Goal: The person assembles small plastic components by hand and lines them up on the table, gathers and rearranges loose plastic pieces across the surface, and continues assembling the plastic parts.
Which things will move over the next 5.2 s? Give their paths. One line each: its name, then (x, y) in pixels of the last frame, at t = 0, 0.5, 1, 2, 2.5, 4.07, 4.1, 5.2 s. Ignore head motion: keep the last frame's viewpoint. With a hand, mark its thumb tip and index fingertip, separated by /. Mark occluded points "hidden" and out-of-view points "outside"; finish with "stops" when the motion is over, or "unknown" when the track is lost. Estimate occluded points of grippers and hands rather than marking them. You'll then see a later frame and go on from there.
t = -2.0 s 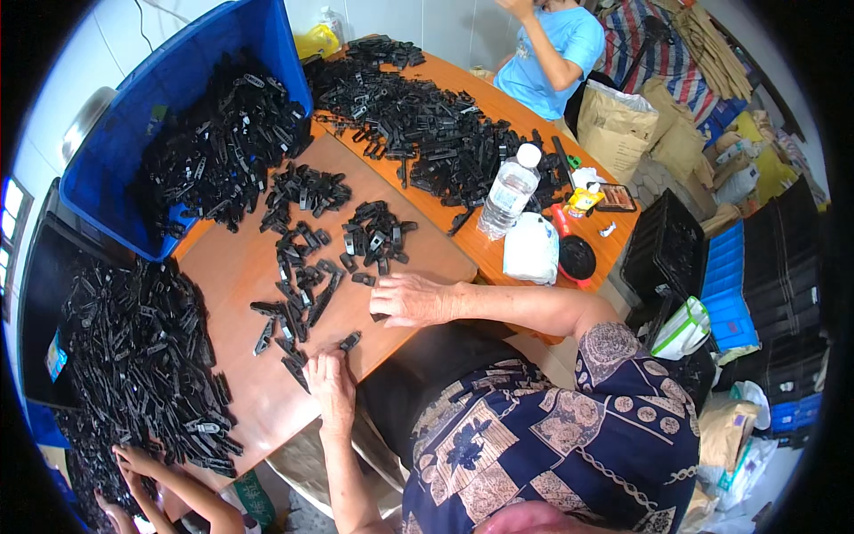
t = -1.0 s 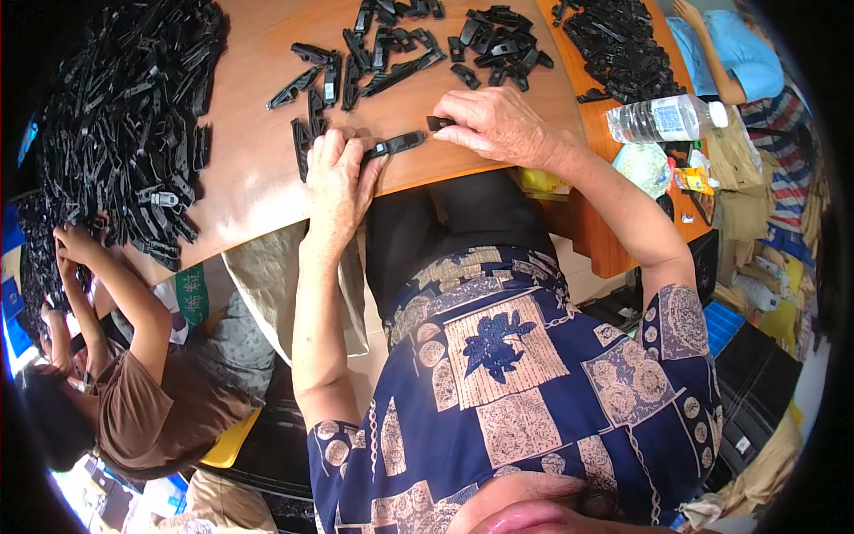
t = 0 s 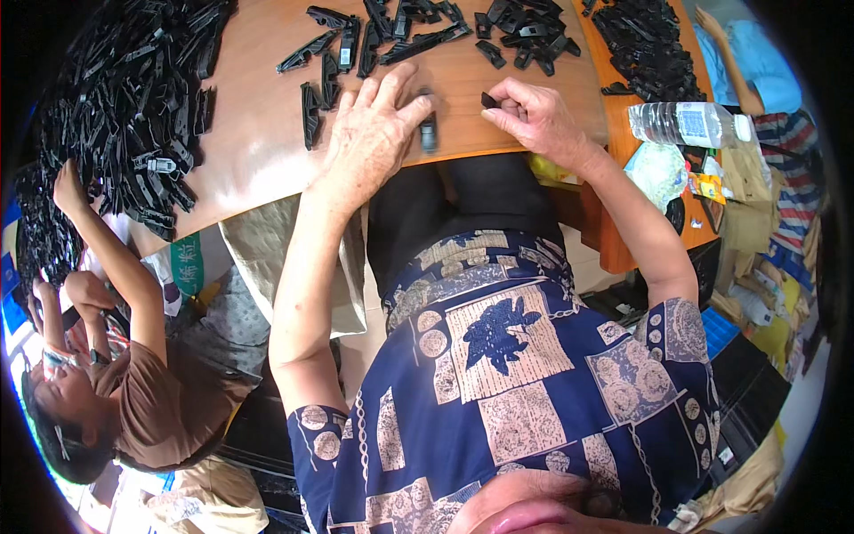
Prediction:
black plastic clip: (310, 115) (310, 115) (310, 115) (317, 111) (419, 103) (441, 106) stops
black plastic clip: (328, 80) (328, 80) (328, 80) (328, 80) (328, 80) (345, 85) (348, 84) (422, 80)
small black plastic cap: (490, 100) (458, 118) hidden hidden hidden hidden hidden hidden
small black plastic cap: (490, 53) (490, 53) (490, 53) (482, 72) (470, 81) hidden hidden hidden
left hand: (405, 121)/(430, 99) (405, 136)/(396, 118) (404, 137)/(397, 121) (318, 132)/(298, 126) (386, 115)/(381, 103) (320, 99)/(319, 88) (323, 103)/(323, 93) (399, 91)/(391, 80)
right hand: (488, 114)/(495, 101) (457, 129)/(467, 111) (433, 125)/(442, 107) (486, 74)/(482, 60) (464, 90)/(474, 75) (453, 19)/(461, 17) (455, 19)/(462, 19) (478, 65)/(481, 48)

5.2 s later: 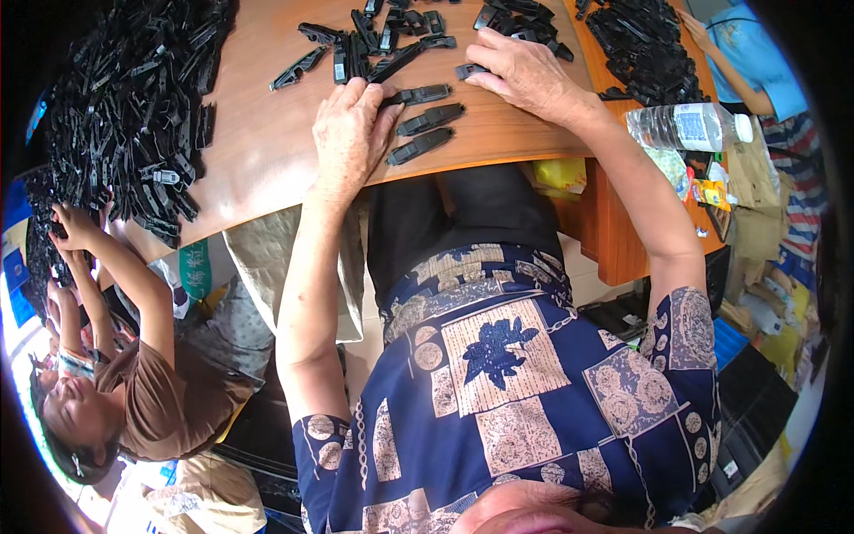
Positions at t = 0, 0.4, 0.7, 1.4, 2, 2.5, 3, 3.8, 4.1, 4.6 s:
black plastic clip: (420, 146) (420, 146) (420, 146) (420, 146) (420, 146) (420, 146) (420, 146) (311, 218) hidden hidden
black plastic clip: (396, 61) (396, 61) (396, 61) (421, 67) (424, 78) (428, 72) (427, 72) hidden hidden hidden
small black plastic cap: (470, 71) (456, 87) hidden hidden hidden hidden hidden hidden hidden hidden
small black plastic cap: (442, 41) (442, 41) (442, 41) (451, 42) (465, 60) (450, 70) hidden hidden hidden hidden
black plastic clip: (298, 68) (298, 68) (298, 68) (298, 68) (298, 68) (298, 68) (298, 68) (298, 68) (298, 68) (280, 83)
left hand: (396, 105)/(388, 95) (403, 108)/(392, 99) (403, 111)/(397, 100) (375, 86)/(377, 67) (389, 98)/(386, 82) (406, 92)/(400, 86) (405, 90)/(392, 77) (330, 220)/(309, 183) (289, 271)/(260, 247) (338, 75)/(332, 63)
right hand: (474, 77)/(477, 60) (457, 93)/(462, 80) (432, 100)/(444, 85) (445, 46)/(452, 42) (465, 67)/(466, 49) (462, 76)/(461, 62) (431, 76)/(439, 62) (324, 202)/(315, 182) (324, 221)/(317, 209) (362, 90)/(358, 70)

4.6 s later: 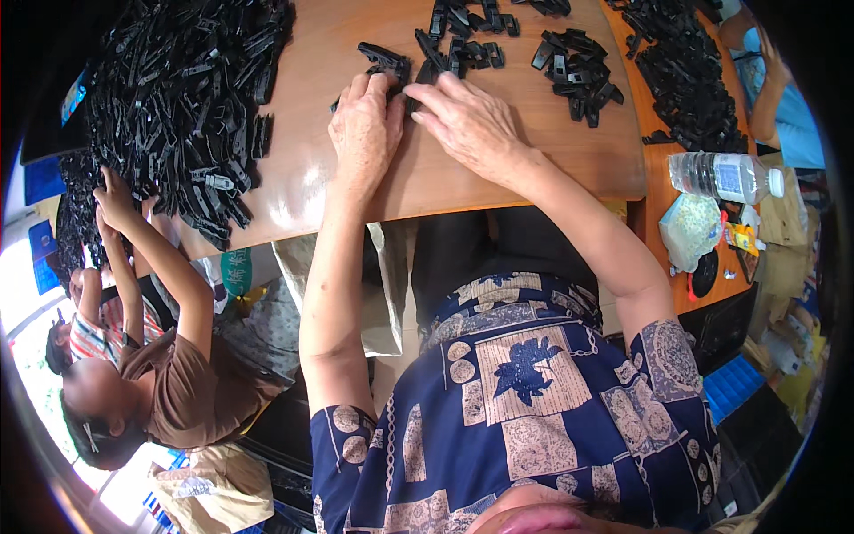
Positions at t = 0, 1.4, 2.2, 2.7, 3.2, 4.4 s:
black plastic clip: (424, 77) (448, 144) (406, 169) (398, 156) (395, 154) (405, 152)
black plastic clip: (342, 101) (361, 120) (367, 110) (367, 110) (382, 124) (391, 130)
black plastic clip: (382, 56) (382, 56) (385, 58) (364, 68) (374, 118) hidden
black plastic clip: hidden (425, 51) (425, 51) (425, 51) (425, 51) (411, 84)
left hand: (396, 97)/(391, 85) (346, 135)/(361, 109) (372, 61)/(352, 66) (358, 76)/(345, 64) (362, 95)/(359, 87) (400, 89)/(397, 77)
right hand: (420, 114)/(416, 95) (477, 161)/(459, 155) (433, 172)/(422, 167) (433, 160)/(416, 154) (428, 155)/(412, 145) (465, 65)/(454, 44)

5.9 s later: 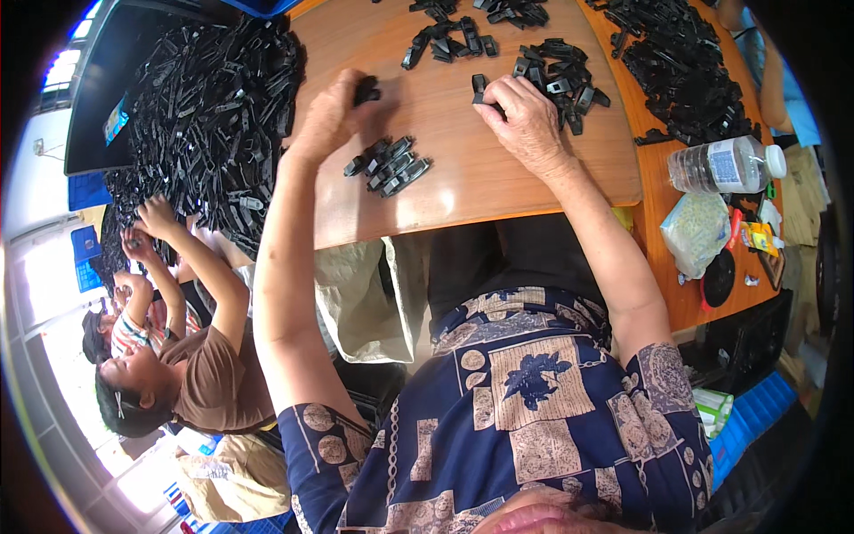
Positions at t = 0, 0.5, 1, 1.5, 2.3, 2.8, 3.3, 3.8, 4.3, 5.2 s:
black plastic clip: (406, 176) (406, 176) (447, 183) (451, 188) stops
black plastic clip: (392, 170) (392, 170) (392, 170) (392, 170) (392, 170) (446, 169) (458, 162) (459, 161) (461, 159) (469, 159)
black plastic clip: (390, 156) (390, 156) (390, 156) (390, 156) (390, 156) (390, 156) (390, 156) (390, 156) (390, 156) (449, 146)
black plastic clip: (364, 91) (363, 135) hidden hidden hidden hidden hidden hidden hidden hidden
small black plastic cap: (494, 109) (485, 121) (510, 129) (482, 178) hidden hidden hidden hidden hidden hidden
small black plastic cap: hidden (502, 92) (502, 92) (502, 92) (488, 82) (508, 139) (507, 123) (486, 151) hidden hidden
small black plastic cap: (479, 85) (479, 85) (479, 85) (479, 85) (479, 85) (479, 85) (479, 85) (479, 85) (479, 85) (489, 108)
left hand: (373, 102)/(365, 80) (380, 148)/(359, 122) (441, 153)/(417, 122) (448, 197)/(441, 181) (432, 179)/(419, 172) (439, 178)/(433, 163) (451, 167)/(443, 155) (453, 169)/(446, 157) (449, 165)/(438, 155) (443, 149)/(437, 143)
right hand: (481, 106)/(493, 102) (484, 127)/(491, 119) (512, 136)/(512, 119) (488, 182)/(492, 166) (490, 86)/(498, 70) (508, 133)/(506, 131) (510, 127)/(510, 112) (494, 158)/(498, 143) (473, 133)/(469, 113) (493, 112)/(492, 95)

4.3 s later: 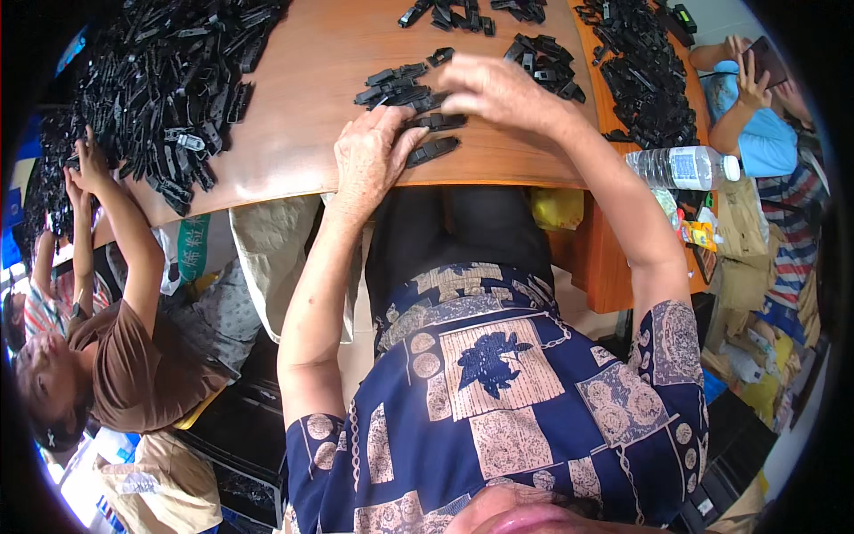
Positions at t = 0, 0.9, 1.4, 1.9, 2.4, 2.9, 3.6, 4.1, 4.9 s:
black plastic clip: (431, 151) (431, 151) (431, 151) (452, 136) (357, 189) hidden hidden hidden hidden
black plastic clip: (438, 121) (443, 124) (443, 124) (449, 120) (362, 172) hidden hidden hidden hidden
black plastic clip: (424, 103) (437, 100) (431, 99) (457, 103) (340, 168) hidden hidden hidden hidden
small black plastic cap: (440, 56) (470, 80) hidden hidden hidden hidden hidden hidden hidden
black plastic clip: hidden hidden hidden (403, 92) (403, 92) (403, 92) (420, 125) (421, 122) (436, 130)
black plastic clip: hidden hidden hidden hidden (386, 86) (386, 86) (386, 86) (386, 86) (440, 103)
small black plastic cap: hidden hidden hidden (535, 92) (525, 94) (478, 108) (453, 119) hidden hidden
small black plastic cap: hidden hidden hidden hidden hidden hidden hidden (515, 100) (496, 107)
left hand: (416, 129)/(407, 117) (414, 113)/(407, 106) (418, 116)/(410, 110) (447, 150)/(446, 109) (372, 199)/(347, 171) (308, 232)/(281, 214) (407, 137)/(400, 124) (406, 138)/(399, 126) (421, 110)/(416, 97)
right hand: (448, 102)/(448, 83) (471, 87)/(473, 71) (444, 110)/(444, 96) (532, 101)/(539, 83) (525, 95)/(519, 81) (481, 108)/(476, 103) (456, 123)/(459, 108) (432, 129)/(445, 115) (493, 108)/(494, 96)

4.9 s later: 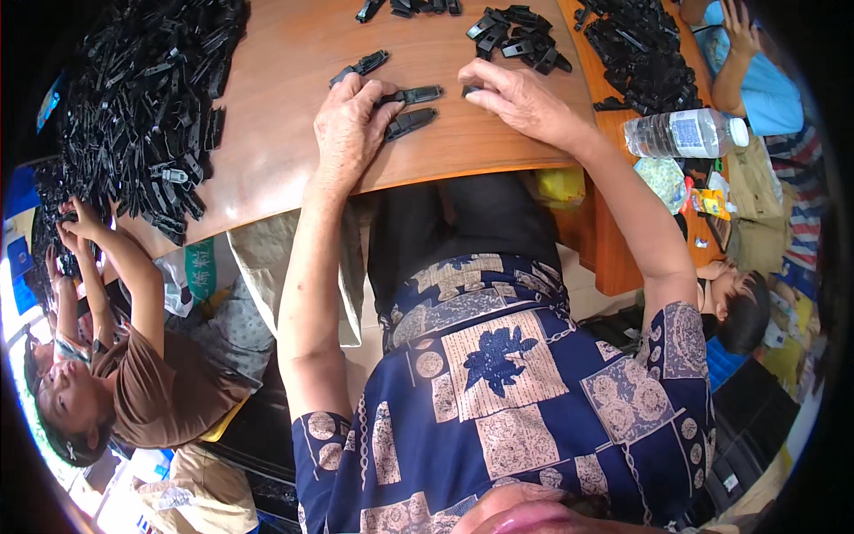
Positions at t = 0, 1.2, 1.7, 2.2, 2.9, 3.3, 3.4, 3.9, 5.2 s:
black plastic clip: (360, 67) (360, 67) (382, 73) (402, 81) (405, 82) (396, 78) (395, 77) (406, 83) (406, 83)
black plastic clip: (370, 9) (370, 9) (370, 9) (370, 9) (370, 9) (370, 9) (370, 9) (369, 10) (380, 63)
left hand: (396, 106)/(388, 93) (394, 104)/(380, 95) (358, 78)/(350, 66) (379, 91)/(381, 79) (393, 91)/(384, 81) (394, 95)/(386, 83) (392, 95)/(383, 83) (372, 23)/(351, 18) (383, 70)/(374, 59)
right hand: (471, 92)/(471, 79) (456, 80)/(462, 63) (476, 65)/(471, 57) (442, 94)/(429, 85) (443, 78)/(447, 66) (415, 87)/(427, 74) (410, 88)/(422, 75) (501, 57)/(487, 44) (502, 18)/(511, 17)

